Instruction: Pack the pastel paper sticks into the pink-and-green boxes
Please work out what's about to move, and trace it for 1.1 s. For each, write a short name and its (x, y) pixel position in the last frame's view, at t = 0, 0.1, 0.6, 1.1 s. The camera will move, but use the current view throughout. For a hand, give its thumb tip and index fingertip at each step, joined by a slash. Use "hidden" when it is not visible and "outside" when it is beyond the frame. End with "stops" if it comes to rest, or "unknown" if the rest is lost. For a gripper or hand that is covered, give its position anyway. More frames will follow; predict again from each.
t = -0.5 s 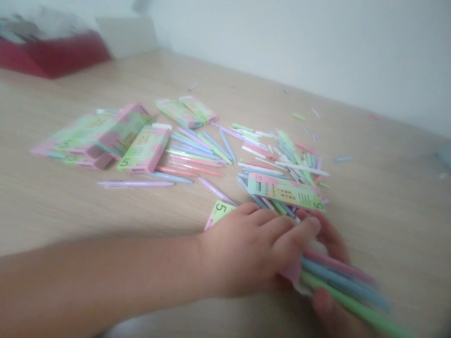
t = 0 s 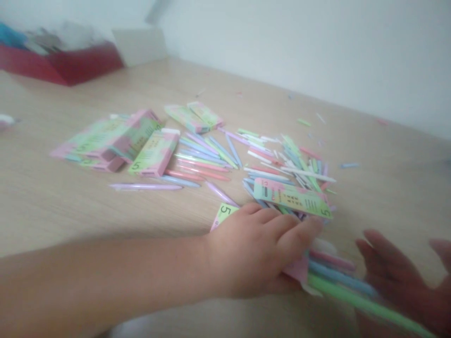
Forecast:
bunch of green, blue and pink sticks: (345, 284) (343, 281) (330, 258) hidden
left hand: (307, 282)/(319, 222) (310, 285)/(320, 221) (305, 291)/(321, 234) (299, 281)/(316, 230)

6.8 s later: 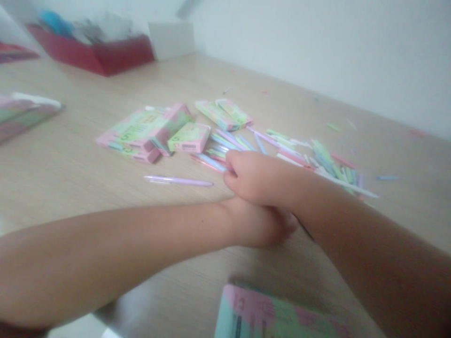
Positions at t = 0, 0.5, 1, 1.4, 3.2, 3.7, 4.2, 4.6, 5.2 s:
pastel blue stick: (215, 164) (288, 157) (325, 245) (308, 256) (312, 238) (305, 220) (309, 242) (348, 225) (383, 255)
pastel pink stick: hidden hidden hidden hidden (346, 254) (306, 256) (328, 270) (362, 243) (383, 265)
pastel purple stick: hidden (233, 188) hidden hidden (299, 240) hidden hidden hidden hidden
left hand: (281, 227)/(285, 222) (285, 223)/(276, 216) (276, 206)/(289, 199) (300, 257)/(294, 235) (314, 250)/(328, 212) (309, 216)/(331, 194) (307, 237)/(363, 204) (316, 241)/(337, 187) (304, 207)/(314, 203)
right hand: (228, 176)/(228, 177) (304, 159)/(305, 167) (343, 265)/(335, 252) (307, 254)/(296, 244) (338, 254)/(337, 253) (271, 248)/(299, 204) unknown

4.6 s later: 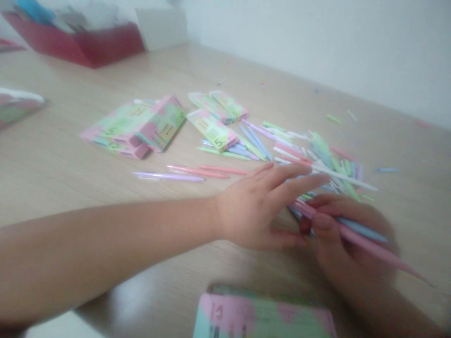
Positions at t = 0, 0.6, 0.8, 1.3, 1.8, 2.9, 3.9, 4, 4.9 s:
pastel blue stick: (342, 221) (378, 252) (365, 244) (343, 231) hidden hidden (311, 229) (310, 228) (307, 228)
pastel pink stick: (356, 239) (378, 262) (369, 255) (353, 242) (394, 242) hidden (315, 235) stops
pastel purple stick: hidden hidden hidden (367, 249) (411, 256) hidden (314, 244) stops
left hand: (309, 237)/(332, 180) (297, 202)/(308, 197) (302, 214)/(310, 206) (306, 230)/(309, 212) (294, 212)/(306, 205) (294, 214)/(306, 207) (296, 253)/(321, 217) (294, 256)/(321, 216) (287, 269)/(319, 210)
right hand: (314, 216)/(317, 217) (322, 234)/(334, 247) unknown

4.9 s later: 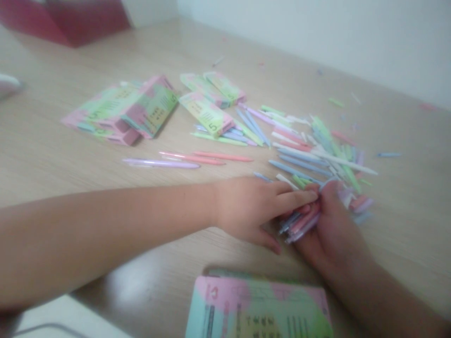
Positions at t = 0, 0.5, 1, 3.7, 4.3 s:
pastel blue stick: (304, 213) (302, 213) (302, 214) (309, 203) (308, 203)
left hand: (283, 252)/(317, 194) (291, 237)/(315, 197) (282, 244)/(318, 197) (288, 238)/(314, 193) (288, 238)/(315, 191)

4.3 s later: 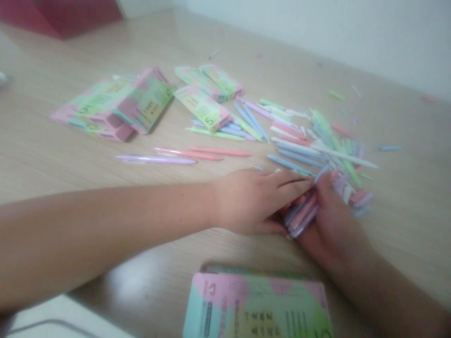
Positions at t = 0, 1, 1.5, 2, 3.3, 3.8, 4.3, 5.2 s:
pink-and-green box: (256, 306) (256, 306) (256, 306) (256, 306) (252, 305) (327, 183) (292, 167) (275, 179)
pastel blue stick: (307, 197) (327, 192) (342, 188) (367, 224) hidden hidden hidden hidden
pastel pink stick: (307, 209) (331, 203) (349, 199) (370, 240) hidden hidden (327, 221) hidden
pastel purple stick: (307, 219) (334, 213) (353, 209) (367, 254) hidden (356, 214) (360, 225) (326, 213)
left hand: (287, 233)/(314, 186) (287, 227)/(313, 185) (280, 232)/(318, 182) (283, 233)/(296, 206) (273, 197)/(297, 196) (294, 170)/(305, 142) (288, 195)/(298, 144) (258, 177)/(291, 156)

